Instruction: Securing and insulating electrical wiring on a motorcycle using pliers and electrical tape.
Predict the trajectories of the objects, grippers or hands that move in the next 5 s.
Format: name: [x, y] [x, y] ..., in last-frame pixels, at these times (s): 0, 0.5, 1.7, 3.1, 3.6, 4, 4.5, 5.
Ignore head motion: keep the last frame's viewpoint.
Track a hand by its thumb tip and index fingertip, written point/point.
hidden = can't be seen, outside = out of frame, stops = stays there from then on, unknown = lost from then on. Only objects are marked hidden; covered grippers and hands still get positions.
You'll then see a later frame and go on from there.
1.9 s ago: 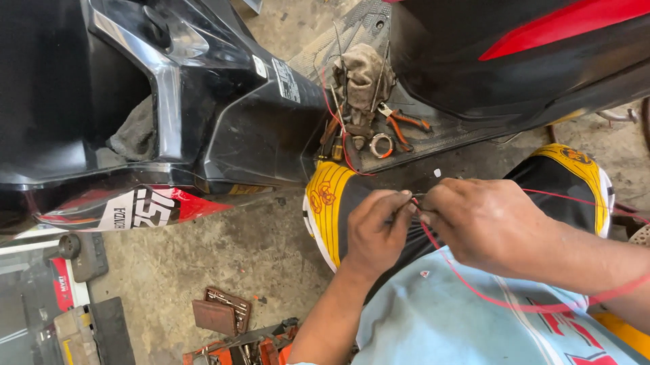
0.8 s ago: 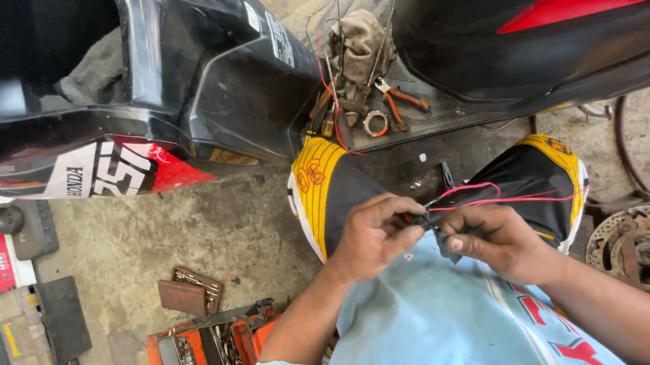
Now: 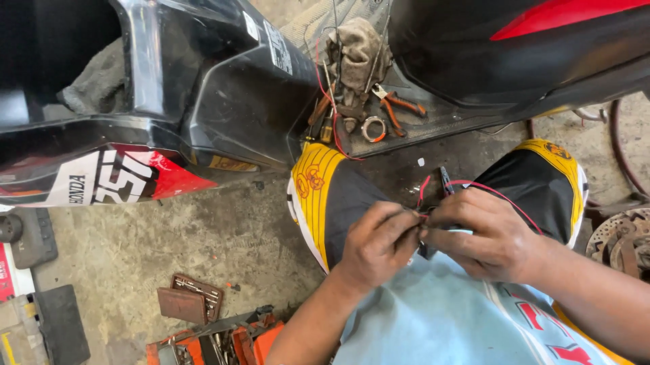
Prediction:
red wires with black connector: [424, 216] [423, 222] [424, 211] [430, 232] [424, 230] [419, 225] [414, 234] [405, 226]
left hand: [419, 224]/[419, 214] [420, 238]/[421, 226] [412, 224]/[407, 216] [420, 250]/[427, 229] [419, 242]/[424, 224] [417, 236]/[420, 217] [423, 249]/[413, 226] [422, 240]/[406, 217]
right hand: [439, 245]/[423, 233] [422, 204]/[424, 207] [443, 235]/[455, 237] [448, 245]/[445, 236] [463, 247]/[442, 242] [439, 250]/[432, 241] [428, 226]/[427, 218] [418, 212]/[419, 213]

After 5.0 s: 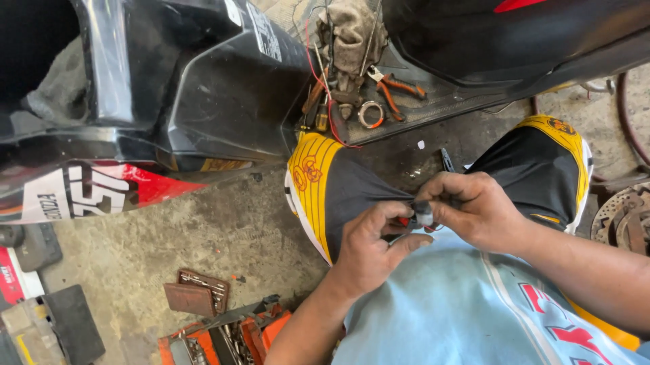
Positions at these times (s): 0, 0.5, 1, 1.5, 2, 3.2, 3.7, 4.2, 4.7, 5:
red wires with black connector: [408, 221] [414, 214] [402, 200] [408, 212] [422, 204] [444, 216] [444, 223] [431, 229] [417, 212] [416, 214]
left hand: [427, 235]/[408, 212] [414, 222]/[403, 214] [389, 206]/[385, 198] [393, 217]/[390, 209] [410, 214]/[406, 205] [439, 244]/[433, 216] [441, 251]/[430, 228] [431, 252]/[428, 223] [423, 226]/[416, 210] [412, 220]/[410, 199]
right hand: [421, 206]/[423, 207] [410, 192]/[417, 200] [457, 248]/[439, 236] [498, 235]/[466, 232] [427, 198]/[418, 185] [465, 253]/[464, 251] [472, 278]/[462, 273] [455, 246]/[444, 239] [430, 218]/[427, 207] [429, 212]/[422, 206]

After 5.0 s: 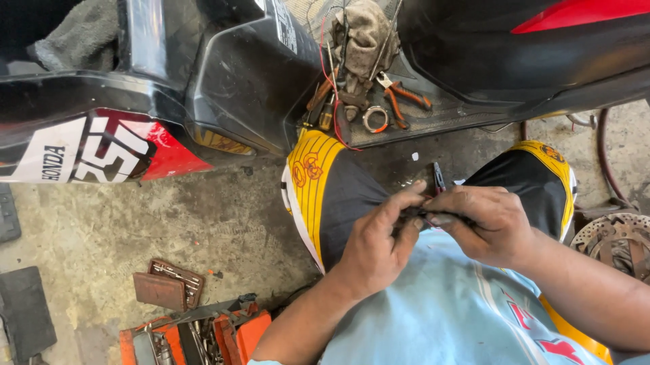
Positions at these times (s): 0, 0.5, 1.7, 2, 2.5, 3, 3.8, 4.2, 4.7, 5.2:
red wires with black connector: [422, 215] [430, 217] [412, 187] [413, 193] [420, 192] [432, 202] [446, 221] [434, 230] [427, 228] [425, 213]
left hand: [418, 221]/[419, 199] [421, 220]/[415, 197] [394, 195]/[393, 185] [404, 205]/[400, 194] [414, 205]/[409, 194] [422, 218]/[420, 198] [441, 238]/[437, 218] [433, 251]/[430, 226] [433, 247]/[418, 236] [413, 220]/[418, 210]
right hand: [436, 214]/[430, 207] [432, 207]/[432, 207] [453, 214]/[434, 199] [433, 200]/[418, 190] [438, 197]/[445, 202] [434, 227]/[434, 221] [466, 260]/[456, 257] [460, 244]/[451, 225] [435, 221]/[435, 218] [427, 200]/[425, 188]

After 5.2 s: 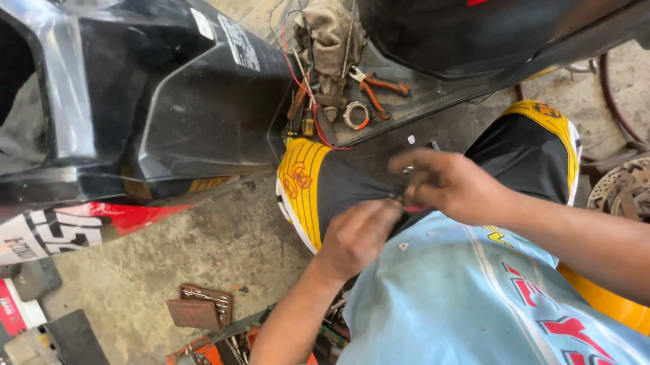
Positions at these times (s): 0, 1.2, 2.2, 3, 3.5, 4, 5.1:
red wires with black connector: [409, 208] [420, 209] [437, 236] [429, 204] [427, 239] [440, 264] [420, 247]
left hand: [397, 218]/[400, 208] [408, 220]/[408, 212] [424, 229]/[424, 232] [422, 232]/[419, 239] [422, 232]/[419, 242] [432, 259]/[427, 258] [412, 254]/[407, 256]
right hand: [410, 194]/[406, 182] [430, 216]/[425, 211] [452, 232]/[430, 231] [425, 221]/[442, 236] [441, 234]/[425, 216] [467, 259]/[439, 242] [459, 256]/[444, 231]

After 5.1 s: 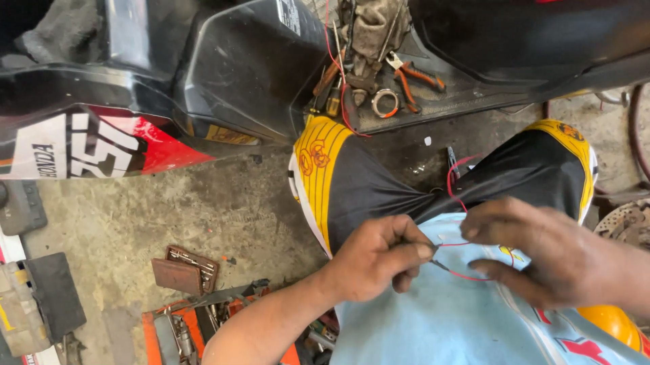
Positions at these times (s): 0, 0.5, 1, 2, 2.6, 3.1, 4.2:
red wires with black connector: [441, 246] [451, 282] [445, 241] [438, 236] [412, 217] [385, 211] [389, 208]
left hand: [430, 253]/[424, 255] [447, 280]/[435, 275] [431, 247]/[427, 240] [435, 244]/[431, 242] [348, 217]/[356, 214] [288, 229]/[283, 224] [361, 230]/[365, 235]
right hand: [481, 263]/[472, 234] [473, 272]/[450, 260] [467, 247]/[446, 222] [456, 264]/[446, 233] [497, 223]/[508, 244] [490, 196]/[504, 210] [403, 110]/[407, 83]

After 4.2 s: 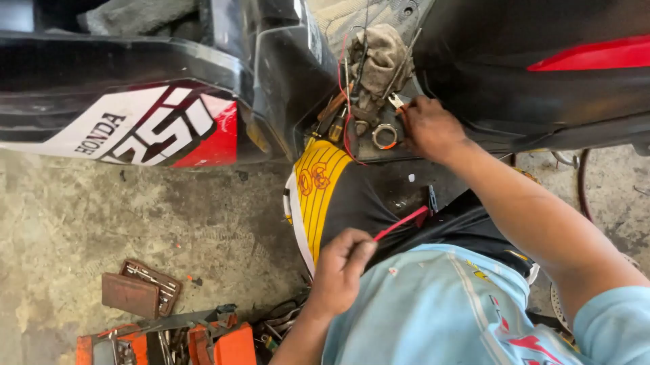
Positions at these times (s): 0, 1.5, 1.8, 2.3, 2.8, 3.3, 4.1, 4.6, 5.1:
red wires with black connector: [398, 224] [355, 182] [360, 175] [440, 169] [424, 166] [421, 212] [453, 150] [373, 236] [364, 223]
small red-handled cutting pliers: [430, 201] [431, 198] [437, 196] [416, 203] [399, 190] [419, 212] [417, 177] stops
roll of black electrical tape: [385, 137] [385, 137] [385, 137] [385, 137] [385, 137] [385, 137] [385, 137] [385, 137] [411, 154]
left hand: [369, 243]/[372, 249] [339, 200]/[339, 202] [346, 192]/[346, 195] [415, 186]/[413, 187] [406, 189]/[406, 195] [425, 214]/[425, 217] [442, 155]/[446, 144] [328, 259]/[321, 252] [348, 243]/[343, 227]
right hand: [404, 137]/[410, 114] [435, 204]/[441, 200] [439, 201]/[440, 200] [421, 209]/[423, 202] [414, 195]/[407, 178] [420, 220]/[430, 223] [377, 227]/[367, 215] [425, 218]/[427, 223] [386, 141]/[387, 125]

